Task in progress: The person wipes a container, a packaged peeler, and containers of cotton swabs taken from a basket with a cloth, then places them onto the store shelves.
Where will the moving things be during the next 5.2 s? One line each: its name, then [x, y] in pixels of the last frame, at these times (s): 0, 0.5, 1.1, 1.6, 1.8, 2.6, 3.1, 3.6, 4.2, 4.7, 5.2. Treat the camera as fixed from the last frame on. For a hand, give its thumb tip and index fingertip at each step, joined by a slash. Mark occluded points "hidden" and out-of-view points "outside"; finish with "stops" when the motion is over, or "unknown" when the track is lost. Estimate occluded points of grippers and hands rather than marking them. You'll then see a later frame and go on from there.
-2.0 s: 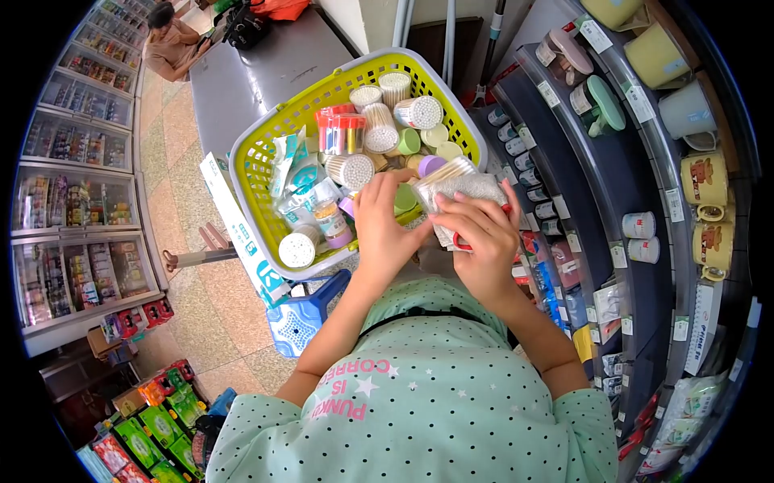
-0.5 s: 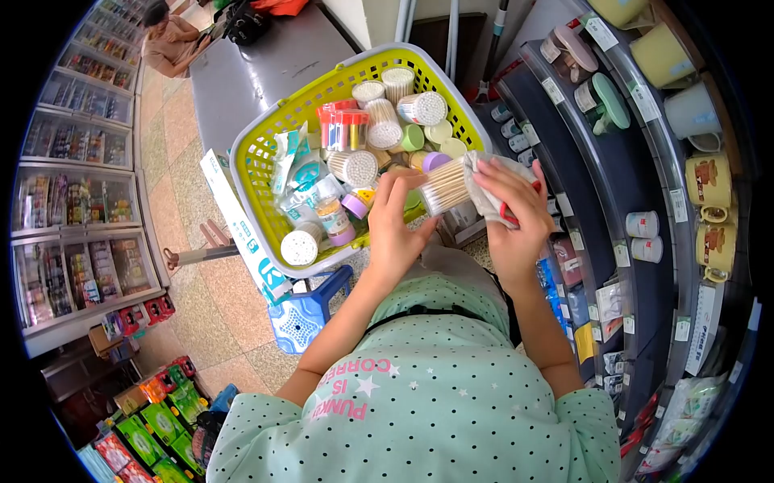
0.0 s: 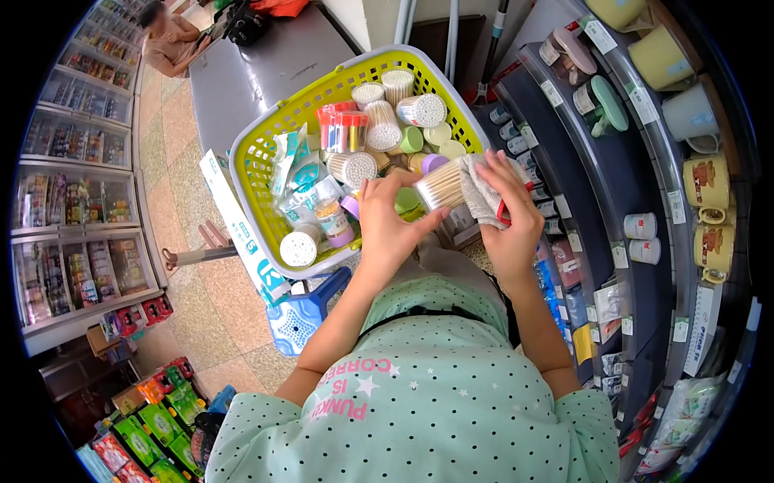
clear round cotton swab container: [447, 185] [449, 186] [450, 192] [449, 192] [450, 184] [446, 191] [451, 184] [445, 196] [448, 202] [448, 193] [432, 193]
white cloth with red trim: [487, 191] [474, 207] [494, 187] [487, 200] [464, 212] [493, 196] [440, 232] [492, 196] [491, 188] [473, 233] [528, 211]
left hand: [442, 214]/[417, 182] [434, 218]/[425, 186] [441, 219]/[426, 181] [439, 221]/[420, 183] [430, 216]/[420, 182] [438, 219]/[417, 183] [427, 218]/[416, 185] [439, 224]/[416, 184] [436, 231]/[421, 190] [432, 224]/[415, 187] [443, 217]/[424, 162]
right hand: [477, 208]/[476, 170] [465, 233]/[442, 205] [490, 208]/[470, 176] [472, 220]/[455, 191] [450, 238]/[428, 211] [475, 214]/[462, 188] [444, 253]/[420, 234] [475, 218]/[458, 192] [480, 208]/[461, 181] [475, 254]/[446, 240] [521, 218]/[516, 197]

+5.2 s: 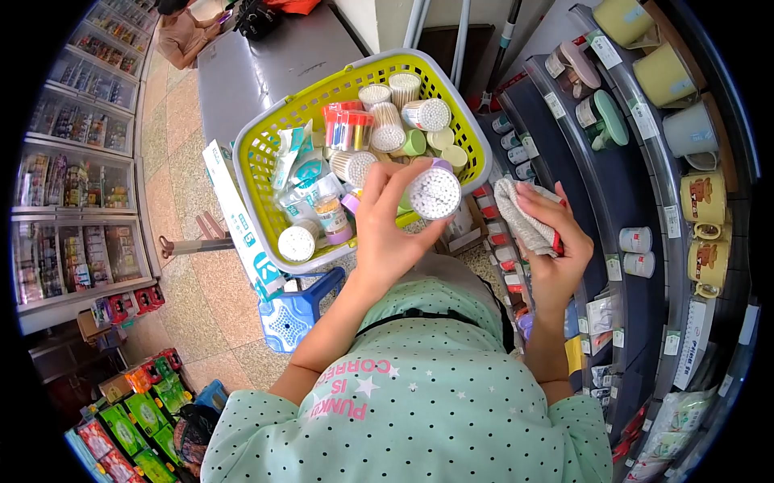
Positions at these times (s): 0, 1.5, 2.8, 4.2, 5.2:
clear round cotton swab container: [434, 194] [442, 201] [418, 185] [585, 268] [643, 304]
white cloth with red trim: [527, 216] [493, 204] hidden [449, 142] [449, 142]
left hand: [443, 218]/[429, 164] [441, 225]/[433, 178] [402, 218]/[376, 156] [543, 287]/[574, 244] [578, 303]/[607, 281]
right hand: [520, 223]/[516, 202] [495, 220]/[468, 201] [451, 194]/[445, 152] [574, 289]/[617, 258] [641, 305]/[656, 303]

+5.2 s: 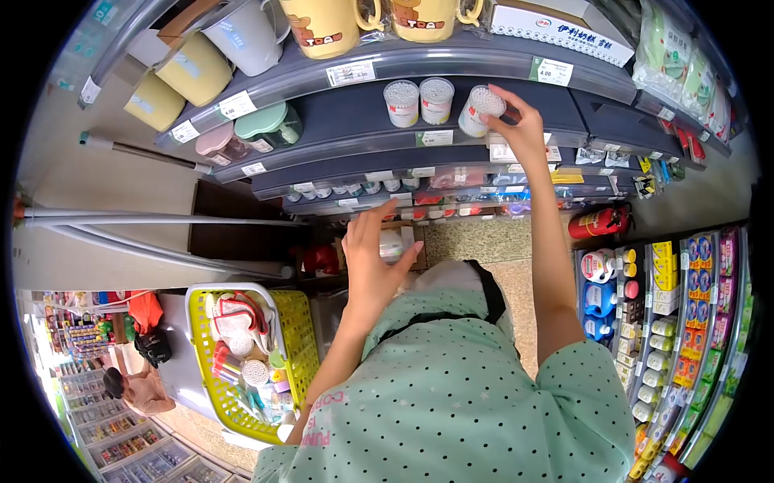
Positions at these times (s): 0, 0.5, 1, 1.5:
clear round cotton swab container: [481, 111] [468, 99] stops
right hand: [482, 117]/[487, 88] [466, 107]/[470, 81] [470, 110]/[463, 83] [468, 110]/[461, 93]

